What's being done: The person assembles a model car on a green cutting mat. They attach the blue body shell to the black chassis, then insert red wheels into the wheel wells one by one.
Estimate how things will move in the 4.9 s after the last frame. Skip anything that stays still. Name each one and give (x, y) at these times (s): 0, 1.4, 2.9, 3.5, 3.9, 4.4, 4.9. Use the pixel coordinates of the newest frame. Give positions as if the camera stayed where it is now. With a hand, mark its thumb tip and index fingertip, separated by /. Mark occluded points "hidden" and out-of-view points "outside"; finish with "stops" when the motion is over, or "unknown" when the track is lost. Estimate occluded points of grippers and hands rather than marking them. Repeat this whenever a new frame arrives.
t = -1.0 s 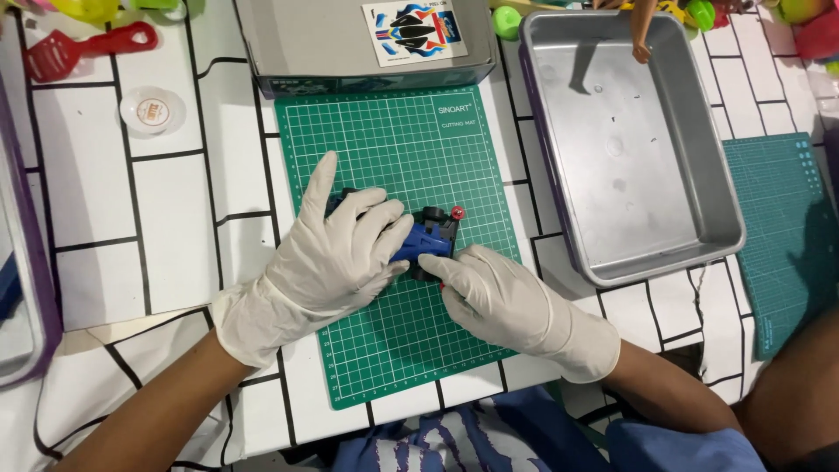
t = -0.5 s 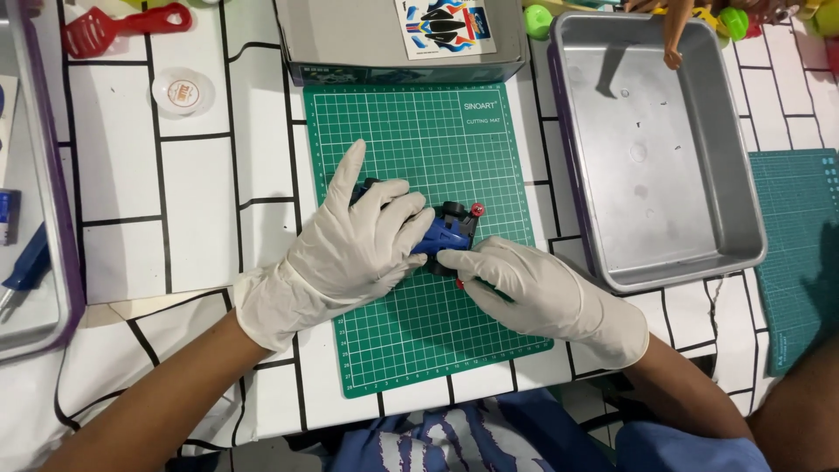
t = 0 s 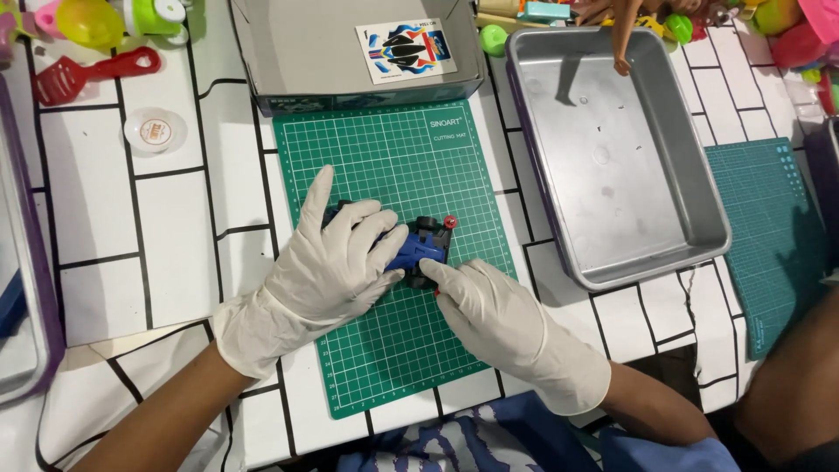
blue and black model car: (393, 246) (419, 246) (419, 297) (413, 295) stops
tiny metal screw: (637, 147) hidden hidden (463, 240) stops
left hand: (404, 264)/(401, 228) (382, 248)/(447, 253) (434, 336)/(456, 214) (435, 335)/(447, 207) (434, 332)/(445, 211) stops
right hand: (447, 289)/(430, 259) (657, 138)/(633, 137) (482, 256)/(483, 231) (472, 247)/(474, 224) (471, 243)/(470, 226) (469, 247)/(465, 236) (473, 246)/(465, 238)

